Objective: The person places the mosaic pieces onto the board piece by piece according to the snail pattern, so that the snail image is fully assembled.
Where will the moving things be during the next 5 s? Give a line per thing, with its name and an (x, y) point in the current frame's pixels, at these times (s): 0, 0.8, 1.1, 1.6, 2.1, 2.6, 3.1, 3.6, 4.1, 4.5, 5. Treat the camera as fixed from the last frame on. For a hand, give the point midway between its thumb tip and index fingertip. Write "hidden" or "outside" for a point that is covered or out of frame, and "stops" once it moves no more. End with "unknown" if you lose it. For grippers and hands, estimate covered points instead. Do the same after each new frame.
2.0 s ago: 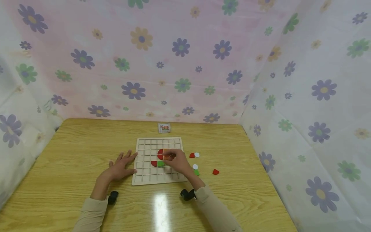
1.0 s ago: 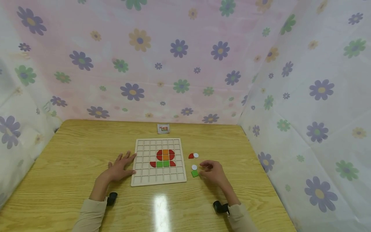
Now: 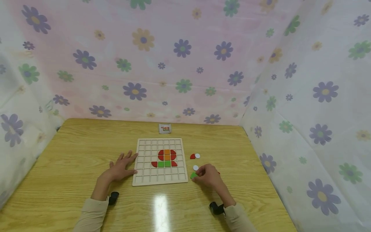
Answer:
green square tile: (194, 175) (192, 173) (189, 171) (180, 168) (174, 165) (172, 163) (169, 162) (168, 160) (163, 158) (157, 158) (154, 159)
right hand: (198, 179) (196, 172) (192, 171) (184, 168) (178, 165) (177, 163) (174, 161) (172, 159) (167, 158) (161, 158) (159, 157)

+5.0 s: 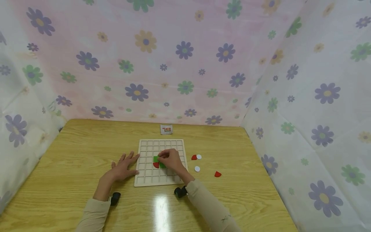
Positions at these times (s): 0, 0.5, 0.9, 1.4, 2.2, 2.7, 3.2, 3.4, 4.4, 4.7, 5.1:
red quarter-circle tile: (218, 175) (218, 175) (218, 175) (218, 175) (218, 175) (218, 175) (218, 175) (218, 175) (218, 175) (208, 171) (206, 172)
right hand: (160, 158) (160, 158) (160, 159) (159, 159) (162, 156) (185, 162) (211, 168) (217, 169) (218, 176) (211, 174) (209, 174)

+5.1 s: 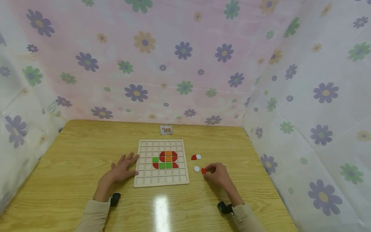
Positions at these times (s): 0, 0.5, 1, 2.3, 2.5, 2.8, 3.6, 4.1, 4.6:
red quarter-circle tile: (204, 171) (203, 171) (202, 170) (197, 171) (196, 171) (193, 170) (183, 163) (177, 157) (172, 153)
right hand: (208, 174) (208, 173) (207, 173) (199, 172) (199, 171) (197, 171) (187, 165) (181, 158) (174, 153)

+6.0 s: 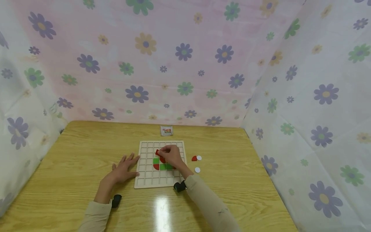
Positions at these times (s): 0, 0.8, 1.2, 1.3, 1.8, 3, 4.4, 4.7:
right hand: (161, 153) (159, 155) (159, 155) (159, 155) (159, 157) (177, 150) (196, 160) (194, 160)

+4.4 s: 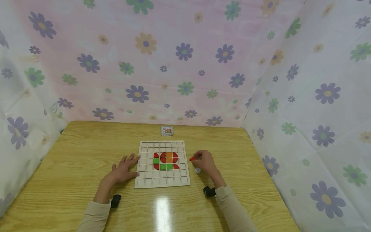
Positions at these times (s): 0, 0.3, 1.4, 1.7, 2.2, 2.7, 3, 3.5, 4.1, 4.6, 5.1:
red quarter-circle tile: (192, 159) (192, 158) (175, 156) (166, 157) (156, 155) (151, 155) stops
right hand: (196, 160) (194, 161) (178, 157) (170, 158) (160, 154) (155, 154) (154, 153) (153, 153) (153, 155) (157, 148) (172, 158)

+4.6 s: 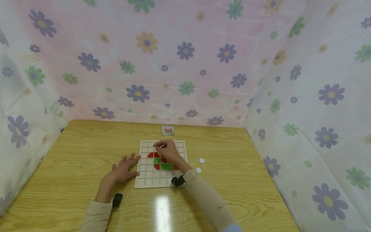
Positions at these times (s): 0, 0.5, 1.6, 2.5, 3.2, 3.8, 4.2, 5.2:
white round eye piece: (198, 170) (198, 170) (198, 173) (198, 170) (195, 170) (191, 165) (186, 164) (169, 159)
right hand: (158, 148) (173, 159) (199, 174) (201, 169) (200, 170) (195, 164) (190, 163) (173, 159)

